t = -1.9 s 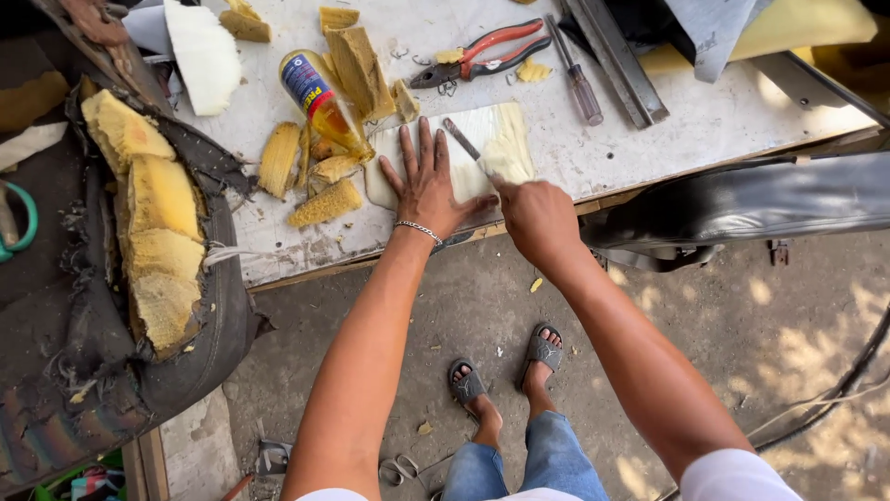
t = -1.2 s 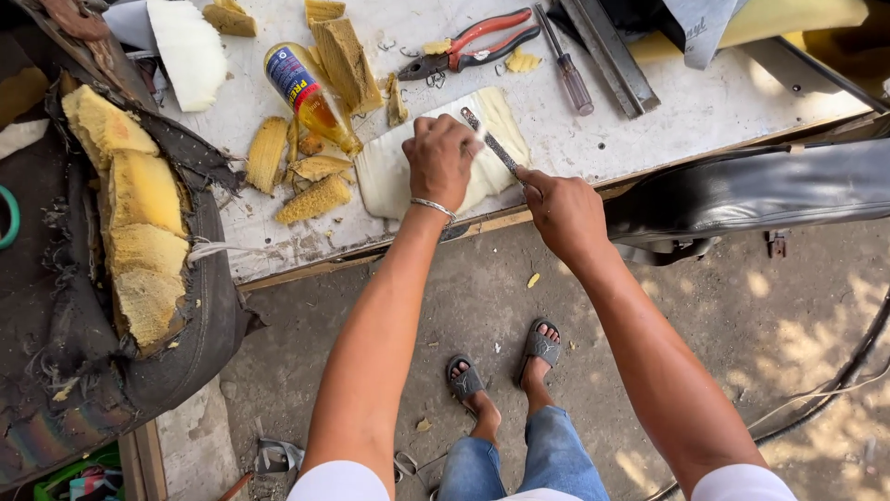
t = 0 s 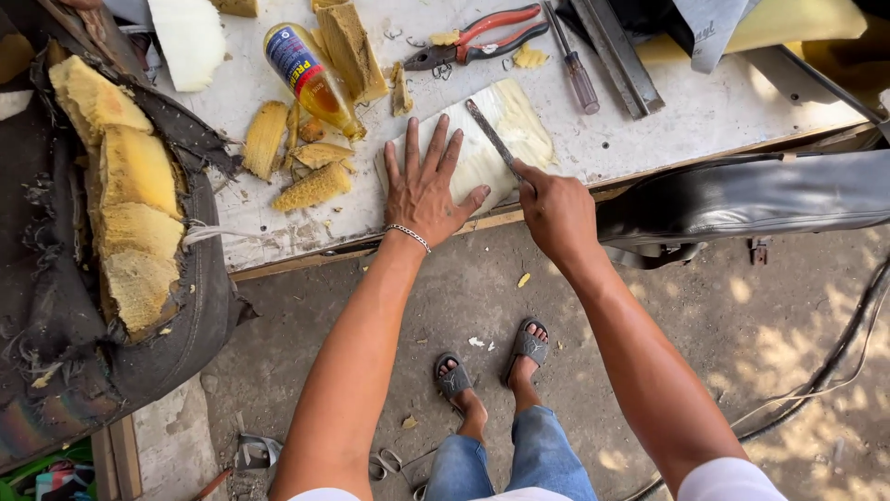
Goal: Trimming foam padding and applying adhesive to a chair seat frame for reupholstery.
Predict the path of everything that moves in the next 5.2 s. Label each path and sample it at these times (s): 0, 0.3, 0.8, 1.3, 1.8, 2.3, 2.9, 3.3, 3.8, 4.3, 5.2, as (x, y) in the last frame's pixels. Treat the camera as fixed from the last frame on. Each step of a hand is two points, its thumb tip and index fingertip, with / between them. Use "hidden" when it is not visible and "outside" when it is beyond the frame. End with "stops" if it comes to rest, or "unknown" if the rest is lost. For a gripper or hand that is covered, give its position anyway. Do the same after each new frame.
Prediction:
pale foam sheet: (466, 150) (466, 149) (468, 150) (466, 146) (466, 148) (466, 148) (464, 148) (466, 151) (467, 162) (332, 181) (122, 135)
hacksaw blade: (520, 170) (521, 190) (520, 190) (498, 154) (523, 202) (496, 172) (490, 158) (486, 165) (587, 279) (513, 134) (489, 142)
left hand: (488, 192)/(456, 134) (492, 196)/(455, 133) (493, 198)/(454, 133) (493, 197)/(452, 132) (496, 196)/(449, 131) (495, 197)/(442, 130) (495, 196)/(435, 128) (493, 202)/(430, 128) (473, 164)/(424, 152) (301, 195)/(319, 212) outside/(71, 219)
right hand: (528, 187)/(514, 169) (533, 206)/(519, 188) (530, 204)/(518, 183) (506, 166)/(494, 153) (532, 221)/(523, 205) (504, 180)/(494, 168) (497, 166)/(483, 150) (497, 177)/(484, 168) (589, 273)/(592, 269) (474, 167)/(474, 115) (229, 71)/(277, 66)

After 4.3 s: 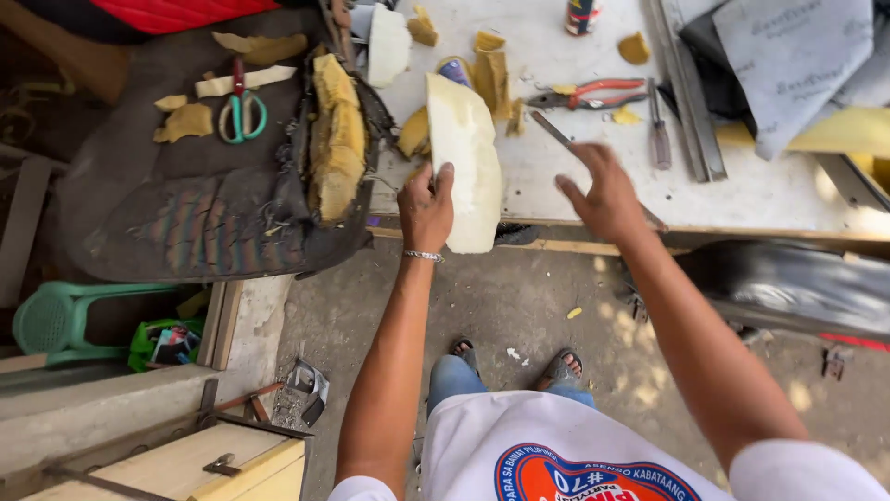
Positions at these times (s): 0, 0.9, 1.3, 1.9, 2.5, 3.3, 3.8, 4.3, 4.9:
pale foam sheet: (464, 163) (377, 109) (347, 132) (351, 139) (345, 126) (346, 123) (322, 122) (337, 113) (327, 115)
hacksaw blade: (595, 167) (544, 157) stops
left hand: (446, 165)/(450, 180) (298, 146)/(324, 145) (309, 146)/(305, 127) (280, 139)/(297, 129) (322, 172)/(321, 129) (317, 171)/(324, 90) (315, 176)/(324, 82) (318, 175)/(324, 90) (316, 156)/(306, 84)
right hand: (559, 179)/(569, 145) (436, 86)/(458, 88) (310, 66)/(327, 47) (322, 98)/(320, 68) (325, 91)/(345, 59) (292, 136)/(323, 64) (306, 108)/(296, 97) (359, 116)/(327, 117) (344, 97)/(311, 101)

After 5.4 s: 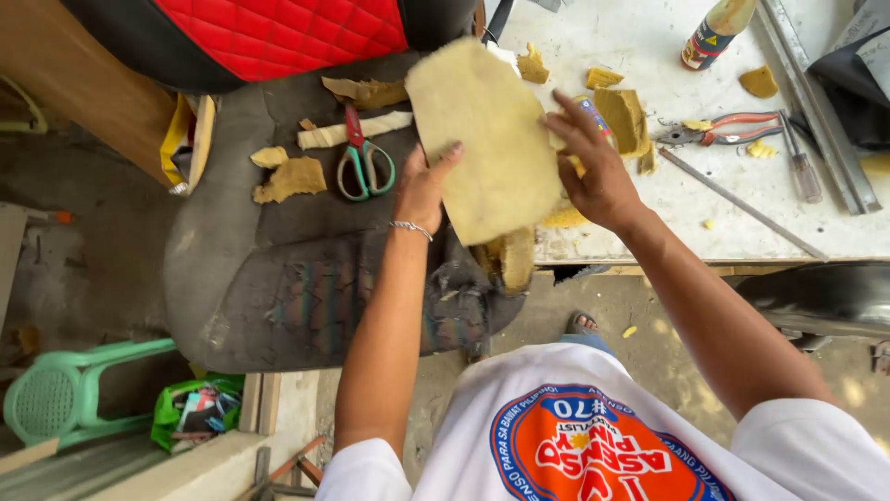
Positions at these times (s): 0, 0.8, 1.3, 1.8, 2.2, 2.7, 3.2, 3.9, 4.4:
pale foam sheet: (484, 142) (653, 194) (661, 187) (664, 181) (681, 194) (684, 192) (670, 191) (732, 109) (725, 120)
hacksaw blade: (743, 205) (743, 205) (743, 205) (743, 205) (743, 205) (743, 205) (743, 205) (743, 205) (750, 184)
glue bottle with blue Premium label: (595, 122) (595, 122) (595, 122) (595, 122) (595, 122) (595, 122) (595, 122) (601, 109) (618, 193)
left hand: (472, 138)/(459, 138) (572, 281)/(550, 263) (629, 221)/(614, 209) (628, 209)/(606, 193) (623, 255)/(606, 238) (519, 218)/(507, 203) (602, 148)/(606, 143) (627, 93)/(597, 112) (605, 170)/(594, 187)
right hand: (566, 157)/(541, 118) (690, 209)/(684, 199) (700, 207)/(698, 194) (713, 197)/(708, 188) (715, 205)/(715, 202) (734, 171)/(738, 159) (668, 210)/(697, 156) (771, 73)/(760, 65) (733, 203)/(730, 201)

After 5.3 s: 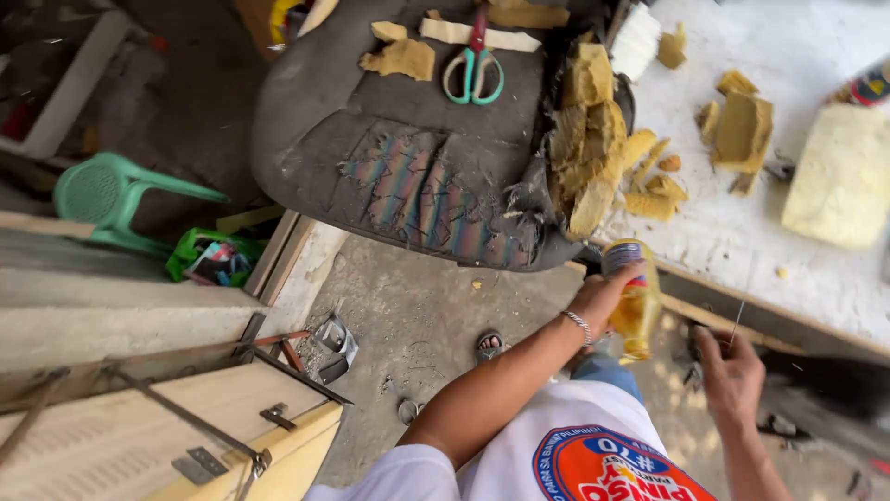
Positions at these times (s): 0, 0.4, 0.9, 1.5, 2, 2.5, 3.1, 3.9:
hacksaw blade: (731, 341) (625, 370) (596, 455) (582, 403) (537, 377) (544, 372) (538, 393) (809, 321)
glue bottle with blue Premium label: (631, 295) (517, 331) (574, 387) (573, 402) (542, 362) (547, 365) (539, 378) (671, 266)
worn black and red car seat: (438, 118) (438, 118) (438, 118) (455, 116) (445, 118) (425, 104) stops
left hand: (643, 263)/(635, 287) (522, 306)/(517, 324) (591, 369)/(561, 366) (325, 64)/(277, 36) (318, 70)/(287, 42) (507, 143)/(532, 132) (528, 157)/(549, 154) (681, 207)/(659, 200)
right hand: (703, 331)/(702, 338) (604, 351)/(601, 356) (568, 389)/(563, 396) (578, 389)/(565, 403) (545, 350)/(535, 361) (551, 351)/(540, 361) (546, 362)/(529, 379) (783, 313)/(735, 304)

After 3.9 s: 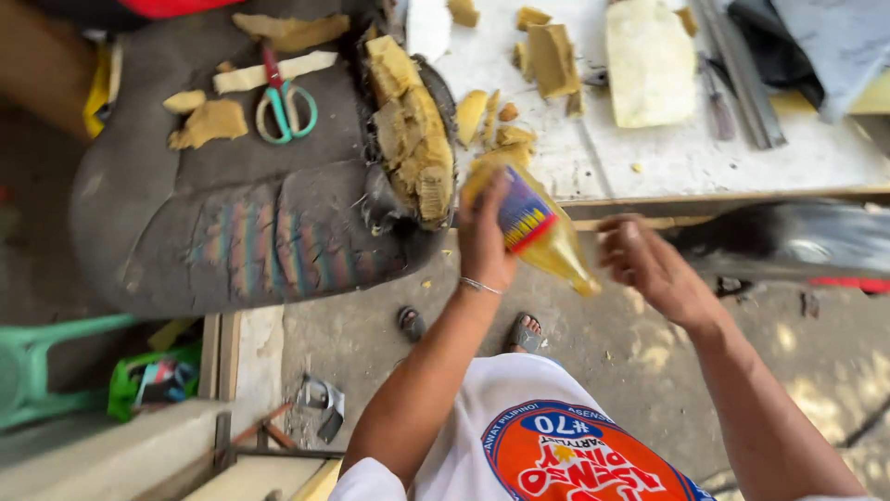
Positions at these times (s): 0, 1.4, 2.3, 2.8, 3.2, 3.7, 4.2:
hacksaw blade: (620, 237) (291, 177) (451, 165) (487, 45) (503, 47) (403, 161) (348, 147)
glue bottle with blue Premium label: (528, 223) (170, 125) (106, 127) (338, 159) (283, 130) (193, 76) (191, 76)
left hand: (506, 171)/(493, 169) (58, 97)/(104, 101) outside/(50, 106) (333, 108)/(378, 130) (250, 75)/(296, 87) (99, 41)/(156, 58) (95, 37)/(129, 45)
right hand: (626, 225)/(598, 229) (304, 191)/(286, 165) (463, 181)/(447, 168) (453, 60)/(439, 51) (449, 62)/(452, 65) (395, 164)/(371, 141) (308, 144)/(298, 142)

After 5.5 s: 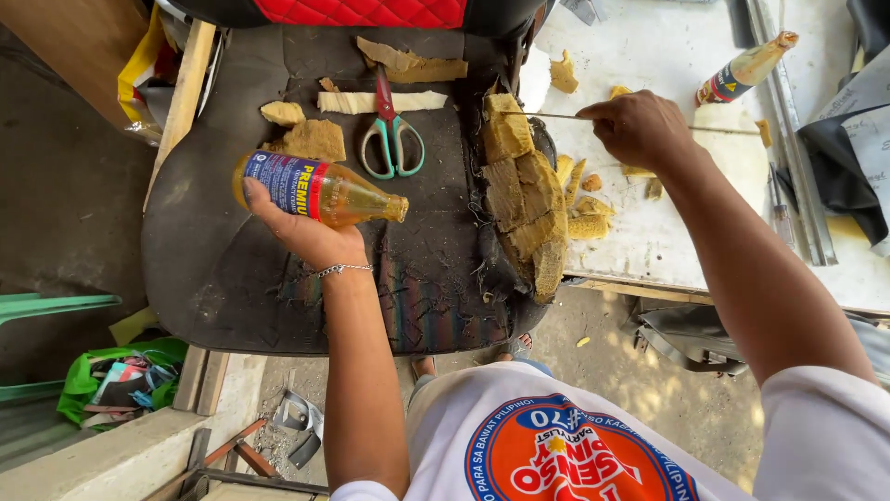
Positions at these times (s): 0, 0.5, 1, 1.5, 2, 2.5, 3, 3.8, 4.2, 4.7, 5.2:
hacksaw blade: (633, 122) (606, 163) (573, 270) (519, 286) (529, 288) (604, 279) (593, 295) (582, 303) (630, 212) (587, 323) (574, 272)
glue bottle with blue Premium label: (316, 191) (328, 184) (334, 148) (355, 166) (373, 167) (442, 165) (468, 180) (400, 138) (372, 178) (376, 161) (418, 139)
left hand: (251, 187)/(274, 161) (262, 161)/(282, 158) (252, 117)/(275, 116) (280, 137)/(321, 106) (318, 128)/(317, 96) (402, 151)/(355, 118) (428, 154)/(424, 124) (346, 115)/(340, 88) (313, 157)/(330, 142) (325, 140)/(336, 132) (358, 99)/(376, 95)
right hand: (604, 115)/(577, 116) (583, 162)/(590, 165) (561, 267)/(540, 245) (490, 278)/(467, 258) (518, 285)/(492, 273) (587, 273)/(575, 254) (584, 295)/(563, 296) (595, 324)/(576, 292) (563, 192)/(553, 178) (587, 315)/(596, 350) (567, 287)/(556, 253)

